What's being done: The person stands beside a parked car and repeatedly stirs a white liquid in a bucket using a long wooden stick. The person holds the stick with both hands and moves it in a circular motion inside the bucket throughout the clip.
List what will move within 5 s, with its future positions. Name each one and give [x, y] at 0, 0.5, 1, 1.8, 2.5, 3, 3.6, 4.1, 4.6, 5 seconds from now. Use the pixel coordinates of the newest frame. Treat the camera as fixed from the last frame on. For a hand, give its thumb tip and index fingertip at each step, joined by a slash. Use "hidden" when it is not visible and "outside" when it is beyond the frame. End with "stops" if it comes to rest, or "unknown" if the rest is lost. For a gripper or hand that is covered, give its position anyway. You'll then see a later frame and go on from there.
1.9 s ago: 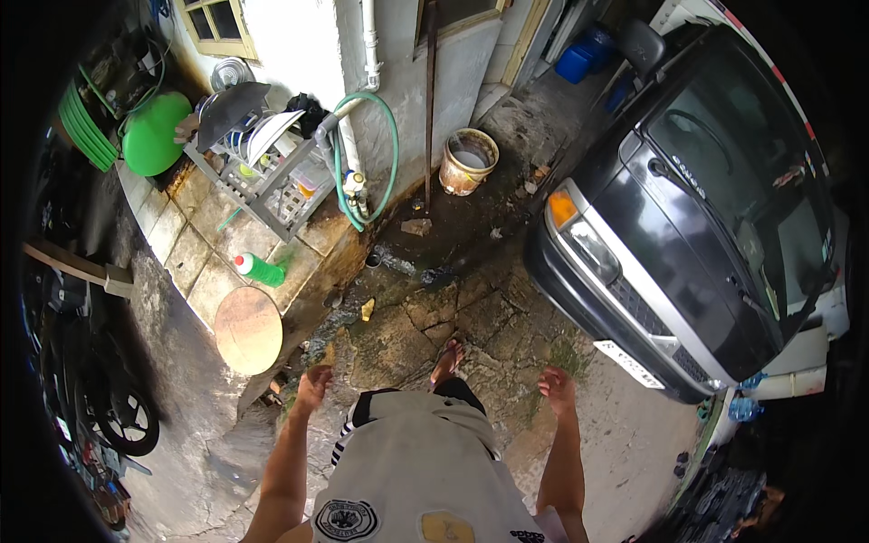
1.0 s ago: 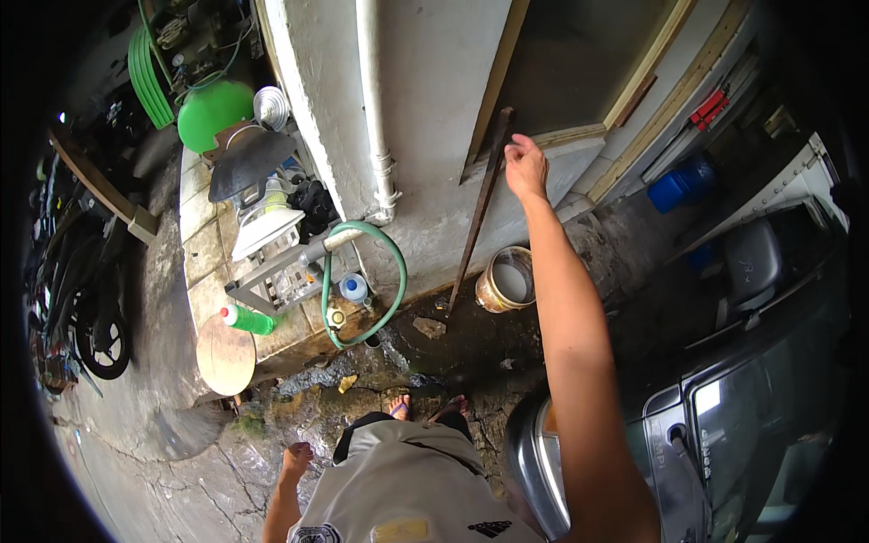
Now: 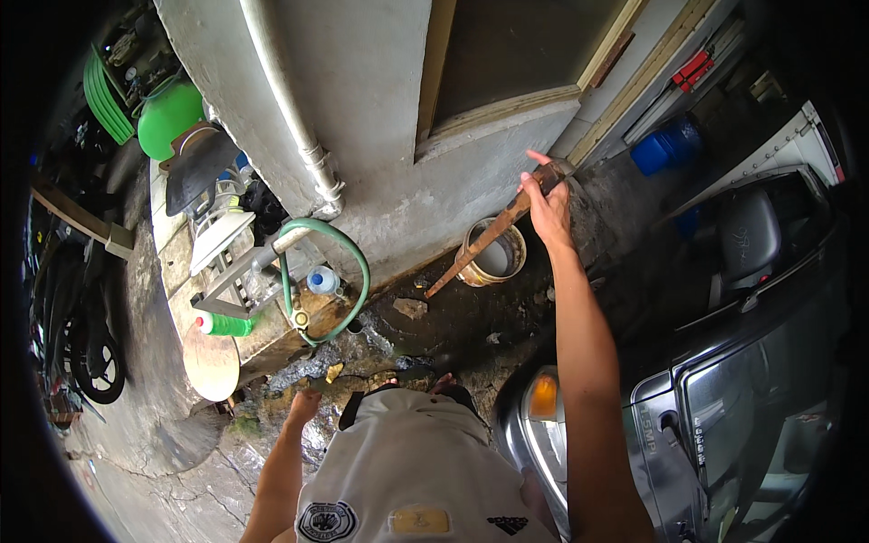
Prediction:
long wooden stick: [494, 229] [582, 344] [623, 328] [548, 300] [562, 287] [567, 296] [554, 282] [572, 292] [548, 274] [577, 294]
left hand: [319, 394]/[318, 395] [561, 341]/[558, 298] [615, 300]/[616, 284] [534, 260]/[538, 247] [554, 242]/[556, 233] [552, 256]/[553, 247] [542, 239]/[544, 229] [561, 253]/[561, 243] [539, 234]/[538, 228] [562, 254]/[564, 246]
right hand: [523, 178]/[528, 174] [803, 339]/[782, 332] [829, 347]/[815, 335] [659, 204]/[654, 215] [652, 168]/[647, 176] [659, 157]/[658, 167] [647, 156]/[644, 167] [651, 144]/[649, 156] [637, 145]/[638, 154] [666, 152]/[663, 166]

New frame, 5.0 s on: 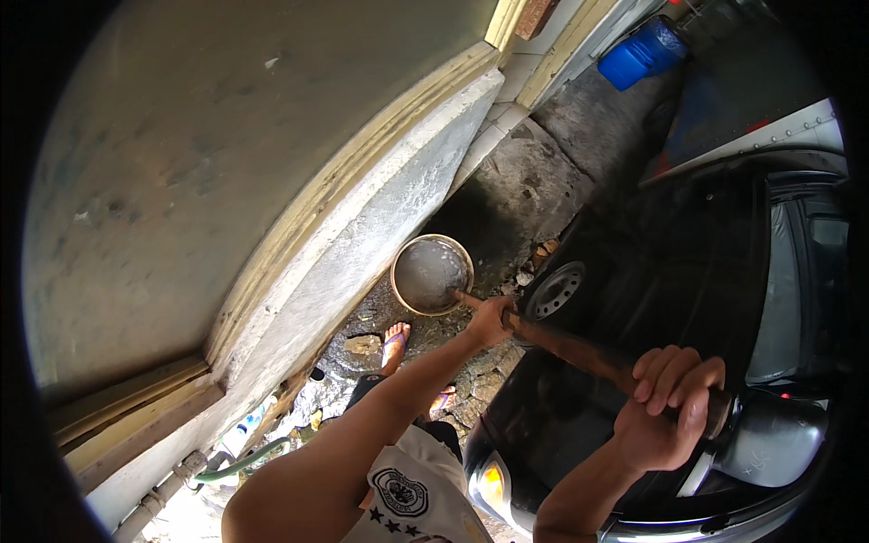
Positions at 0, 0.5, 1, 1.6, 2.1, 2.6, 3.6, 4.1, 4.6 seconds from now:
long wooden stick: [540, 337] [517, 324] [542, 340] [514, 332] [484, 455] [526, 542] [522, 482] [506, 422] [520, 485]
left hand: [507, 322]/[509, 309] [480, 314]/[483, 305] [516, 322]/[515, 306] [490, 323]/[483, 301] [467, 401]/[478, 380] [526, 458]/[515, 424] [512, 445]/[511, 429] [492, 389]/[484, 366] [508, 442]/[512, 426]
right hand: [702, 394]/[679, 398] [684, 340]/[663, 371] [779, 435]/[750, 403] [721, 339]/[674, 381] outside outside outside [616, 502]/[589, 511] outside

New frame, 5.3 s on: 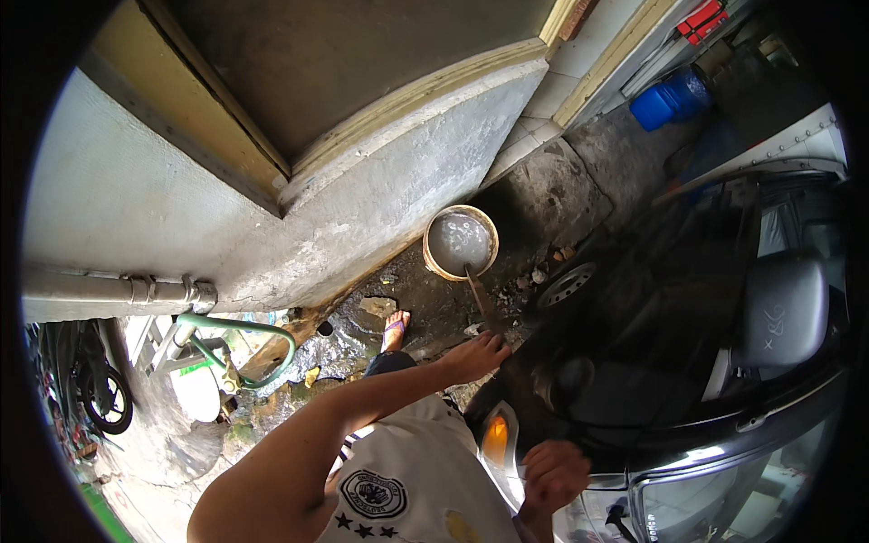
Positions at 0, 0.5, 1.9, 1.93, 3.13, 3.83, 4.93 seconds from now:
long wooden stick: [509, 373] [575, 346] [533, 284] [527, 303] [504, 356] [534, 291] [514, 247]
left hand: [495, 364]/[502, 347] [550, 342]/[546, 319] [509, 289]/[514, 274] [503, 303]/[511, 287] [484, 346]/[502, 329] [511, 292]/[517, 274] [491, 265]/[503, 249]
right hand: [561, 484]/[539, 488] [749, 388]/[715, 430] [651, 251]/[628, 280] [641, 298]/[615, 326] [553, 433]/[546, 452] [663, 363]/[627, 382] [622, 255]/[579, 296]

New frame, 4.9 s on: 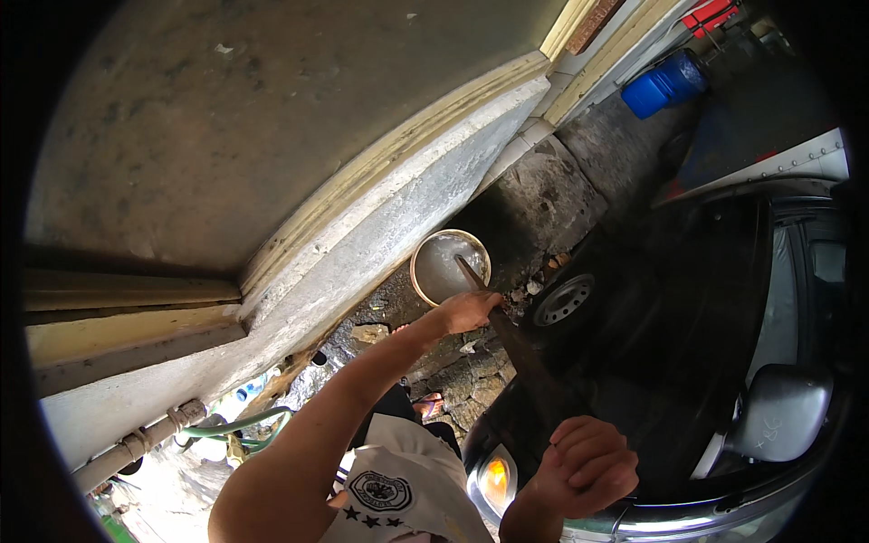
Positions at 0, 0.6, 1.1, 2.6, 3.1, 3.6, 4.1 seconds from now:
long wooden stick: [511, 338] [542, 342] [519, 310] [553, 298] [533, 314] [545, 300] [553, 330]
left hand: [485, 319]/[497, 302] [502, 330]/[511, 314] [491, 300]/[496, 286] [520, 299]/[533, 285] [488, 311]/[496, 300] [508, 294]/[518, 283] [513, 327]/[519, 318]
right hand: [624, 476]/[574, 476] [696, 359]/[663, 403] [676, 376]/[635, 404] [705, 329]/[667, 361] [678, 301]/[668, 344] [685, 334]/[661, 358] [716, 339]/[698, 374]

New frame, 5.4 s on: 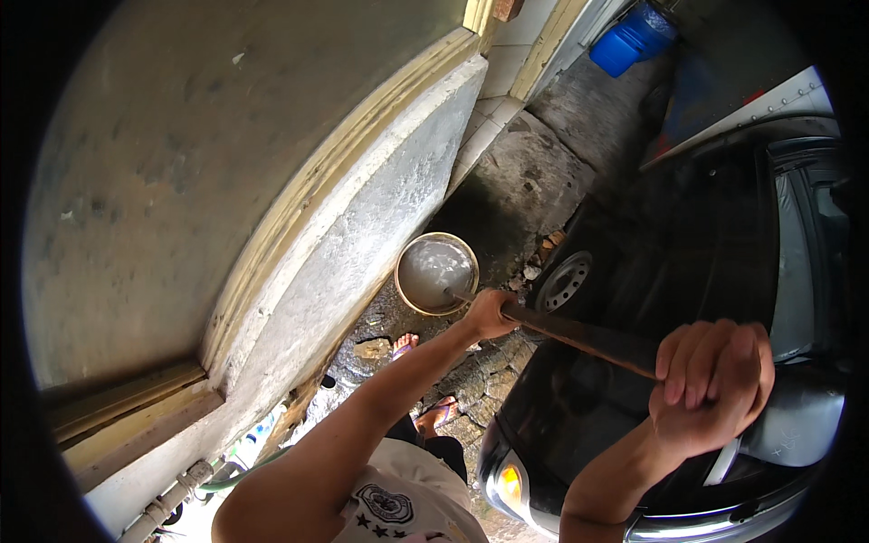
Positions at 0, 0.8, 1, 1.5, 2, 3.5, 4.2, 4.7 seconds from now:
long wooden stick: [546, 324] [539, 344] [559, 356] [528, 356] [555, 362] [555, 400] [549, 402] [551, 362]
left hand: [521, 316]/[510, 312] [509, 328]/[501, 322] [529, 330]/[521, 322] [497, 344]/[488, 335] [515, 321]/[511, 320] [506, 353]/[503, 346] [494, 358]/[491, 347] [506, 332]/[504, 327]
right hand: [741, 343]/[719, 378] [714, 397]/[689, 430] [733, 462]/[706, 475] [698, 405]/[671, 433] [690, 438]/[676, 449] [691, 459]/[664, 480] [677, 455]/[652, 477] [664, 410]/[639, 428]

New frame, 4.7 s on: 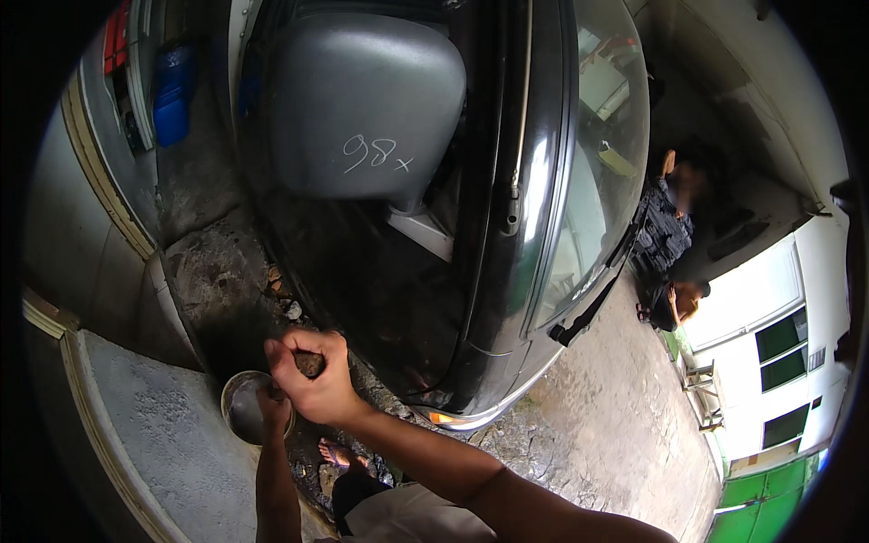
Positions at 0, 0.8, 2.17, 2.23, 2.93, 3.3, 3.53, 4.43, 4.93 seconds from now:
long wooden stick: [288, 380] [278, 381] [223, 388] [228, 393] [366, 461] [229, 424] [307, 438] [283, 435] [370, 432]
left hand: [290, 386]/[287, 386] [283, 385]/[281, 392] [264, 388]/[257, 387] [268, 393]/[261, 392] [352, 430]/[330, 423] [262, 407]/[250, 408] [313, 422]/[299, 416] [298, 420]/[282, 411] [363, 421]/[352, 409]
right hand: [275, 342]/[291, 368] [249, 340]/[264, 369] [111, 349]/[131, 366] [128, 369]/[150, 385] [590, 487]/[531, 467] [124, 393]/[148, 413] [320, 453]/[339, 449] [246, 446]/[286, 452] [556, 392]/[541, 407]

